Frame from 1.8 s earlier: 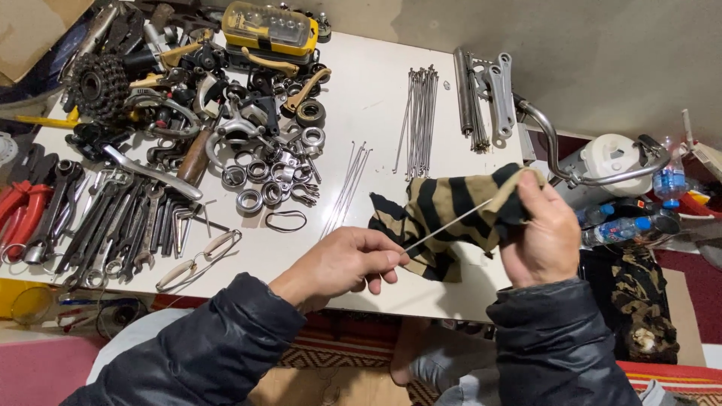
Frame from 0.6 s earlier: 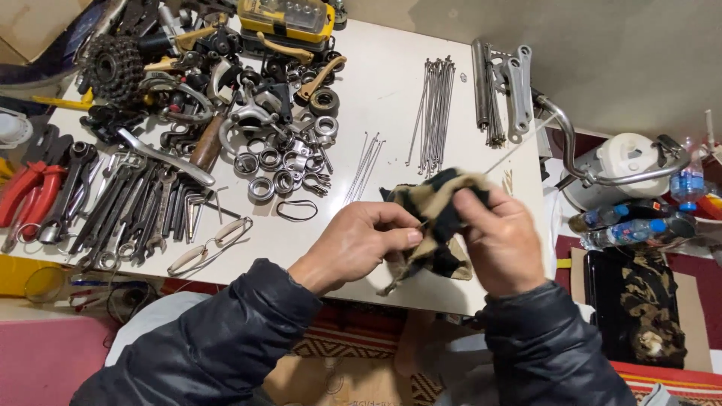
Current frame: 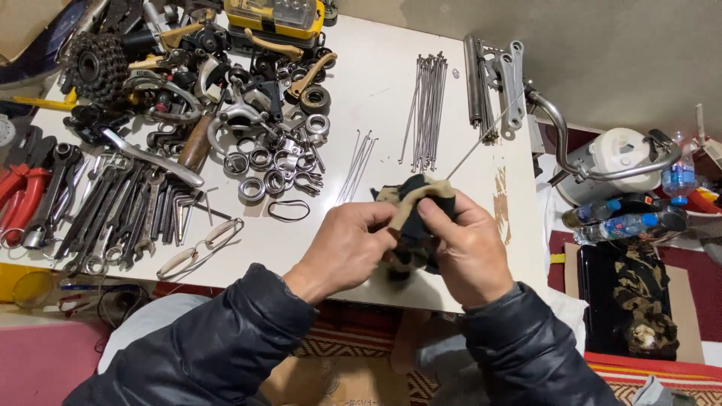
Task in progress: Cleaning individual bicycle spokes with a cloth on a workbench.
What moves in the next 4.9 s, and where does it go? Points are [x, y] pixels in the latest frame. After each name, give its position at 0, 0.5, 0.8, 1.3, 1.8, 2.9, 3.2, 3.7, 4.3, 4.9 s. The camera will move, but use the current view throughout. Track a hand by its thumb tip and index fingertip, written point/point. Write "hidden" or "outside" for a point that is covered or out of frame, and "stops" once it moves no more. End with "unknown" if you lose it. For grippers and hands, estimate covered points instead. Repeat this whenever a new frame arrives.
silver bicycle spoke: [453, 170] [479, 203] [456, 176] [473, 195] [472, 192] [442, 183] [460, 200] [446, 172] [460, 196] [470, 210]
black and tan striped cloth: [413, 220] [460, 202] [413, 221] [450, 205] [443, 202] [419, 219] [439, 203] [415, 217] [434, 206] [453, 197]
left hand: [398, 231]/[402, 239] [409, 254]/[415, 258] [395, 237]/[396, 232] [409, 246]/[413, 245] [406, 242]/[412, 242] [395, 246]/[389, 243] [409, 269]/[396, 267] [395, 235]/[404, 246] [410, 257]/[404, 257] [417, 267]/[415, 275]
right hand: [417, 194]/[413, 187] [526, 157]/[520, 157] [419, 195]/[414, 190] [497, 162]/[493, 162] [485, 159]/[479, 153] [424, 202]/[416, 187] [475, 170]/[459, 183] [418, 203]/[407, 206] [465, 178]/[457, 180] [517, 164]/[514, 159]

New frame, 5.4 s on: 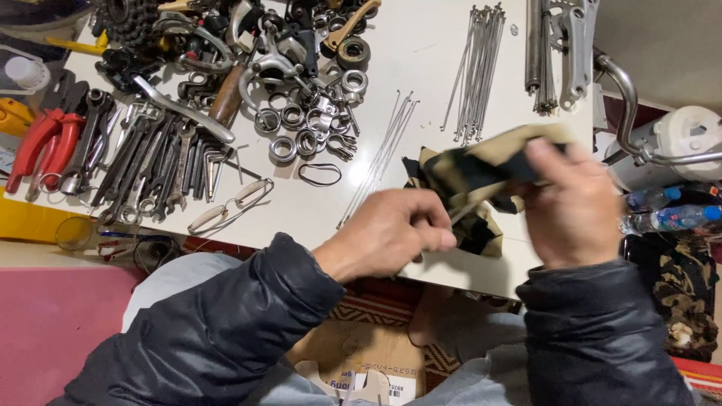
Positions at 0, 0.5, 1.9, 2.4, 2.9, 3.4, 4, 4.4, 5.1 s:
silver bicycle spoke: [519, 171] [507, 142] [532, 139] [534, 149] [526, 150] [538, 156] [525, 138] [535, 170] [539, 170]
black and tan striped cloth: [479, 180] [463, 191] [463, 209] [472, 197] [465, 201] [477, 191] [462, 200] [494, 188] [498, 184]
left hand: [453, 243]/[447, 239] [457, 223]/[445, 226] [434, 184]/[446, 189] [445, 205]/[458, 203] [445, 216]/[450, 208] [444, 232]/[456, 227] [442, 226]/[437, 232] [445, 243]/[436, 239] [448, 243]/[435, 239]
right hand: [537, 145]/[531, 135] [479, 179]/[467, 173] [499, 180]/[488, 181] [515, 162]/[493, 152] [504, 171]/[488, 150] [538, 150]/[511, 148] [497, 172]/[483, 157] [564, 149]/[559, 153] [577, 145]/[563, 132]

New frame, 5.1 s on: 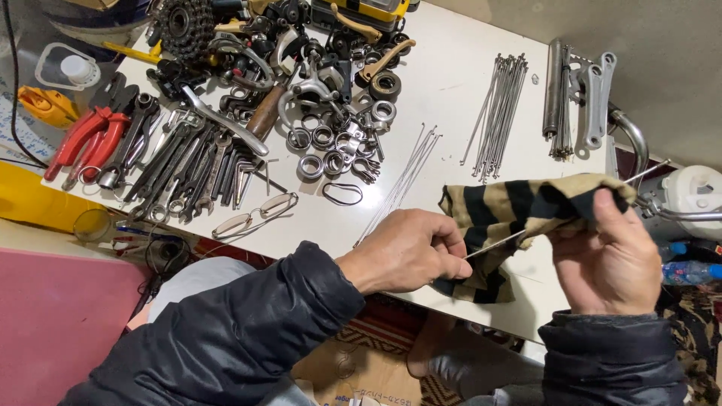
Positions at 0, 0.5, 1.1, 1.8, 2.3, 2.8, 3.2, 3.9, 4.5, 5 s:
silver bicycle spoke: [564, 212] [559, 197] [552, 186] [558, 195] [560, 224] [554, 196] [561, 231] [549, 192] [541, 187] [557, 199]
black and tan striped cloth: [519, 221] [499, 227] [485, 234] [499, 230] [519, 221] [492, 231] [520, 223] [489, 232] [483, 235] [497, 231]
left hand: [470, 272]/[457, 267] [467, 264]/[466, 264] [461, 250]/[465, 246] [465, 266]/[455, 261] [467, 295]/[458, 296] [464, 270]/[453, 265] [469, 302]/[459, 301] [467, 267]/[462, 277] [462, 253]/[463, 262] [471, 268]/[459, 265]
right hand: [599, 192]/[585, 178] [556, 199]/[551, 193] [515, 215]/[501, 202] [541, 204]/[520, 196] [613, 194]/[603, 183] [534, 211]/[519, 196] [627, 197]/[627, 181] [535, 208]/[517, 198] [504, 214]/[494, 205] [546, 210]/[530, 196]

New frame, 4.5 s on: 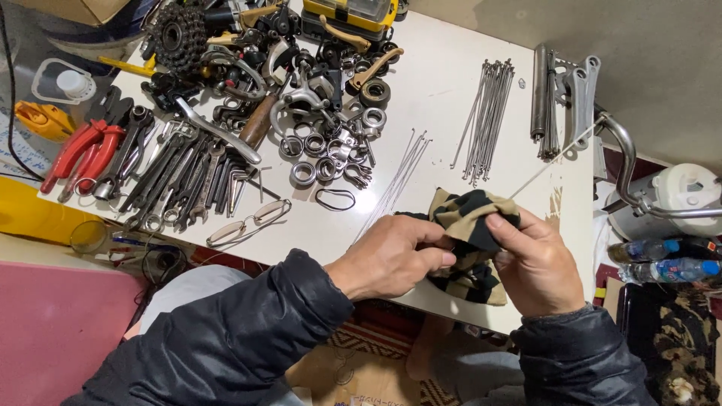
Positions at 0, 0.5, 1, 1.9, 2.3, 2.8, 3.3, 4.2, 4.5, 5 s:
silver bicycle spoke: [523, 186] [539, 198] [547, 205] [523, 189] [545, 215] [510, 186] [525, 190] [511, 184] [540, 207] [523, 188]
black and tan striped cloth: [472, 235] [484, 231] [498, 225] [469, 234] [501, 222] [465, 237] [470, 235] [462, 239] [491, 227] [467, 237]
left hand: [450, 253]/[452, 261] [459, 267]/[448, 265] [460, 280]/[459, 283] [457, 264]/[449, 275] [456, 275]/[456, 285] [453, 253]/[449, 260] [454, 258]/[445, 271] [444, 255]/[447, 265] [457, 262]/[462, 271] [451, 253]/[443, 244]
right hand: [491, 214]/[481, 205] [530, 208]/[515, 195] [562, 198]/[548, 185] [498, 222]/[479, 206] [581, 189]/[561, 182] [476, 223]/[457, 220] [500, 218]/[484, 205] [473, 229]/[455, 221] [550, 200]/[536, 190] [481, 211]/[470, 207]

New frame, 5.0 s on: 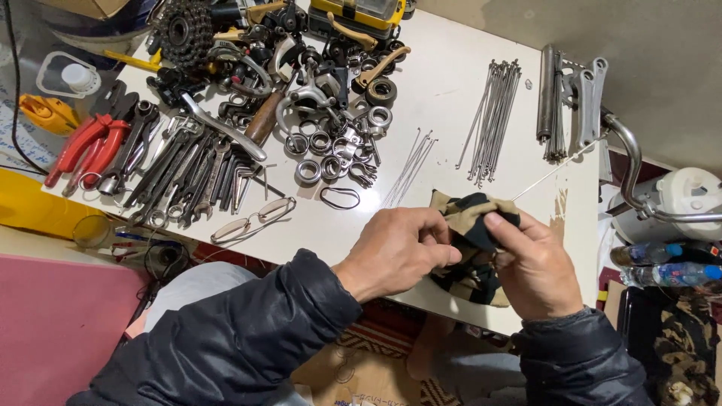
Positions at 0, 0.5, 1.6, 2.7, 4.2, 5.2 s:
silver bicycle spoke: [530, 188] [548, 233] [524, 191] [540, 200] [525, 192] [524, 190]
black and tan striped cloth: [472, 237] [510, 224] [472, 237] [492, 228] [472, 235] [471, 233]
left hand: [456, 253]/[448, 244] [459, 297]/[452, 298] [455, 255]/[449, 257] [459, 272]/[462, 286] [460, 260]/[452, 269] [468, 258]/[455, 270]
right hand: [487, 211]/[475, 207] [607, 195]/[586, 185] [496, 219]/[480, 204] [544, 200]/[523, 192] [502, 220]/[482, 202] [500, 215]/[481, 215]

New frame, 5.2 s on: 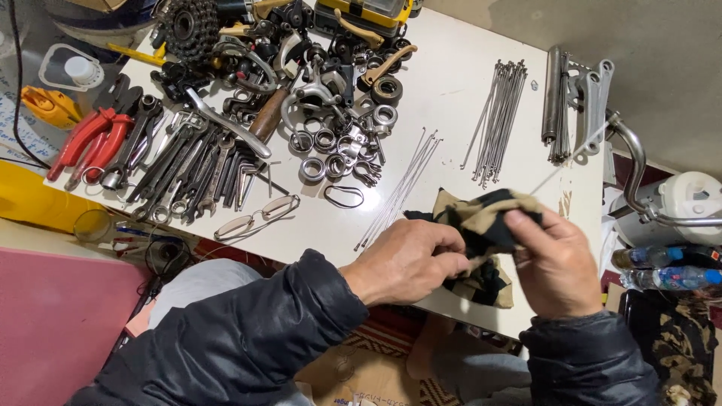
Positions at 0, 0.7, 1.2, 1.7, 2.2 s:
silver bicycle spoke: [535, 192] [524, 196] [542, 207] [544, 210] [519, 194]
black and tan striped cloth: [479, 235] [475, 240] [490, 233] [494, 229] [476, 239]
left hand: [476, 259]/[463, 271] [458, 249]/[457, 267] [472, 286]/[458, 274] [473, 277]/[459, 281] [459, 263]/[453, 275]
right hand: [509, 217]/[489, 216] [487, 227]/[469, 224] [536, 211]/[516, 202] [543, 205]/[531, 195] [490, 225]/[472, 224]

